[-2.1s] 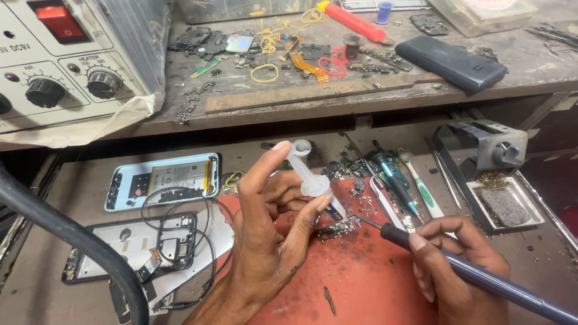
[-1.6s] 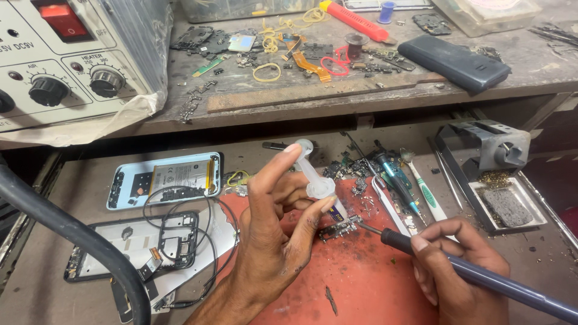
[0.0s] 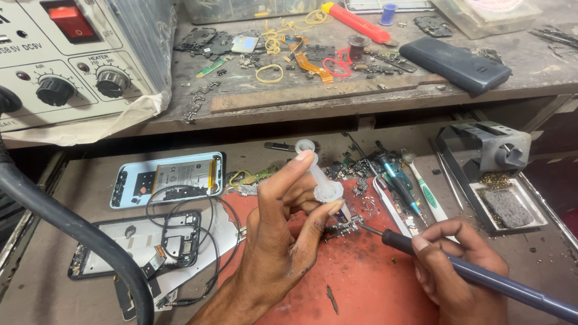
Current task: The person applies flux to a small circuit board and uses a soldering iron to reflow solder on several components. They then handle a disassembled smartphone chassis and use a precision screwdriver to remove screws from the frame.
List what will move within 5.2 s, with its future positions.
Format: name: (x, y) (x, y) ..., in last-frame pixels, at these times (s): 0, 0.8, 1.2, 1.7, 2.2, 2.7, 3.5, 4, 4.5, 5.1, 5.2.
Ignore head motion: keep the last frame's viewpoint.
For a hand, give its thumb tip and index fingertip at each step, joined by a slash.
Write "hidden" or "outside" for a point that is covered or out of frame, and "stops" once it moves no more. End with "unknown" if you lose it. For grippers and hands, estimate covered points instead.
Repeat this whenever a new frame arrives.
flux syringe: (328, 190) (327, 191) (329, 193) (317, 187) (309, 187) (291, 194) (277, 200) (267, 199) (294, 205) (262, 227) (260, 228)
soldering iron: (473, 275) (475, 275) (477, 274) (480, 275) (476, 272) (475, 276) (461, 275) stops
left hand: (335, 208)/(302, 153) (330, 206)/(297, 156) (335, 209)/(304, 156) (324, 202)/(282, 150) (317, 196)/(302, 161) (306, 206)/(330, 171) (312, 215)/(339, 188) (305, 222)/(306, 211) (291, 208)/(294, 194) (255, 261)/(286, 222) (253, 269)/(278, 230)
right hand: (420, 241)/(426, 240) (419, 240)/(425, 240) (419, 242)/(422, 243) (418, 241)/(421, 242) (420, 240)/(420, 240) (416, 244)/(419, 244) (406, 240)/(408, 235) stops

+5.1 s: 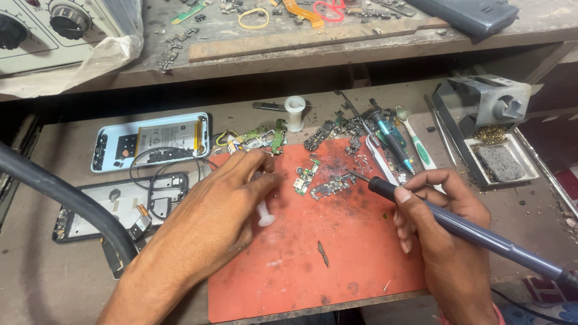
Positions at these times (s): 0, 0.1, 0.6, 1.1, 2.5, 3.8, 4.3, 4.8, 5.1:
flux syringe: (251, 183) (249, 184) (236, 190) (229, 166) (231, 171) stops
soldering iron: (463, 229) (463, 228) (465, 230) (464, 229) (470, 231) (496, 198) (491, 187) (484, 185) (481, 184)
left hand: (245, 218)/(277, 177) (244, 227)/(269, 186) (240, 227)/(256, 204) (236, 209)/(249, 197) (339, 129)/(336, 123) (335, 186)/(338, 171) (338, 185)/(339, 174) (334, 182)/(332, 178) (334, 182)/(335, 174)
right hand: (402, 195)/(407, 189) (401, 195)/(406, 190) (400, 194)/(405, 190) (400, 194)/(405, 190) (405, 194)/(410, 189) (432, 183)/(439, 175) (434, 173)/(432, 180) (417, 178)/(418, 182) (412, 178)/(413, 180)

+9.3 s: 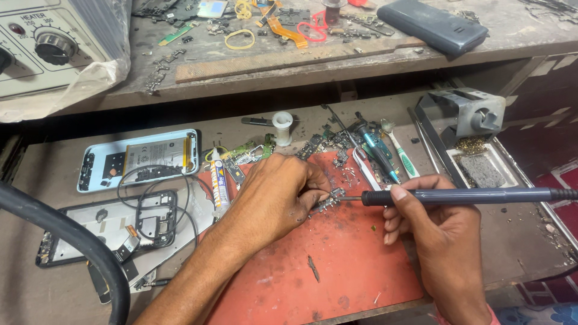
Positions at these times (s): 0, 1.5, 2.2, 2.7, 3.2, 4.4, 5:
left hand: (314, 197)/(318, 191) (316, 196)/(320, 191) (314, 198)/(319, 190) (315, 201)/(319, 190) (315, 196)/(320, 187) (315, 196)/(323, 185) (306, 163)/(309, 158)

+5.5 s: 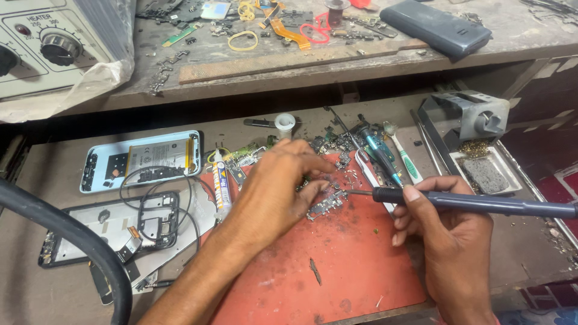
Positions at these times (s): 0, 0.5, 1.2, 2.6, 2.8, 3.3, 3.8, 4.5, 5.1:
soldering iron: (466, 202) (473, 203) (469, 204) (471, 202) (475, 204) (478, 204) (476, 204) (465, 209) (466, 209)
left hand: (325, 186)/(332, 172) (327, 195)/(338, 186) (323, 169)/(325, 169) (331, 181)/(346, 161) (334, 188)/(349, 169) (346, 192)/(353, 168) (331, 172)/(337, 159) (328, 165)/(338, 153) (326, 166)/(334, 156)
right hand: (410, 191)/(413, 189) (417, 187)/(423, 185) (415, 190)/(421, 188) (432, 186)/(437, 183) (430, 186)/(433, 185) (427, 187)/(431, 184) (425, 187)/(429, 185) (407, 194)/(407, 188) (405, 195)/(406, 189)

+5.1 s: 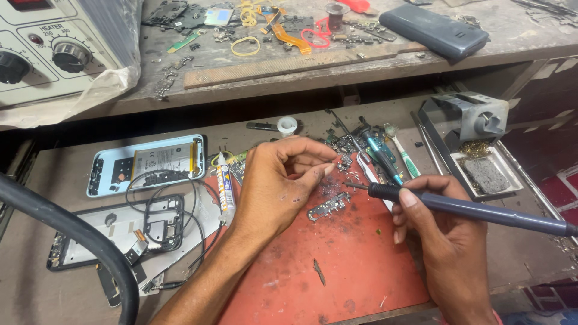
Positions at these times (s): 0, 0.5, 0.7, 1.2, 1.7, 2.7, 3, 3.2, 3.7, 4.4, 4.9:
soldering iron: (464, 209) (463, 210) (460, 212) (456, 213) (457, 209) (465, 198) (470, 225) (464, 215) (454, 186) (439, 194) (438, 199)
left hand: (326, 167)/(335, 158) (329, 166)/(333, 156) (325, 167)/(327, 158) (314, 162)/(315, 154) (305, 162)/(306, 157) (296, 154)/(298, 150) (296, 154)/(297, 148) (296, 156)/(297, 150) (292, 167)/(297, 164) (293, 174)/(293, 171) (297, 176)/(296, 175)
right hand: (405, 195)/(405, 190) (401, 197)/(401, 191) (397, 198)/(394, 189) (394, 201)/(393, 188) (396, 195)/(394, 185) (400, 180)/(400, 165) (405, 198)/(410, 181) (397, 189)/(401, 174) (400, 172)/(392, 164) (390, 182)/(382, 178) (389, 186)/(380, 183)

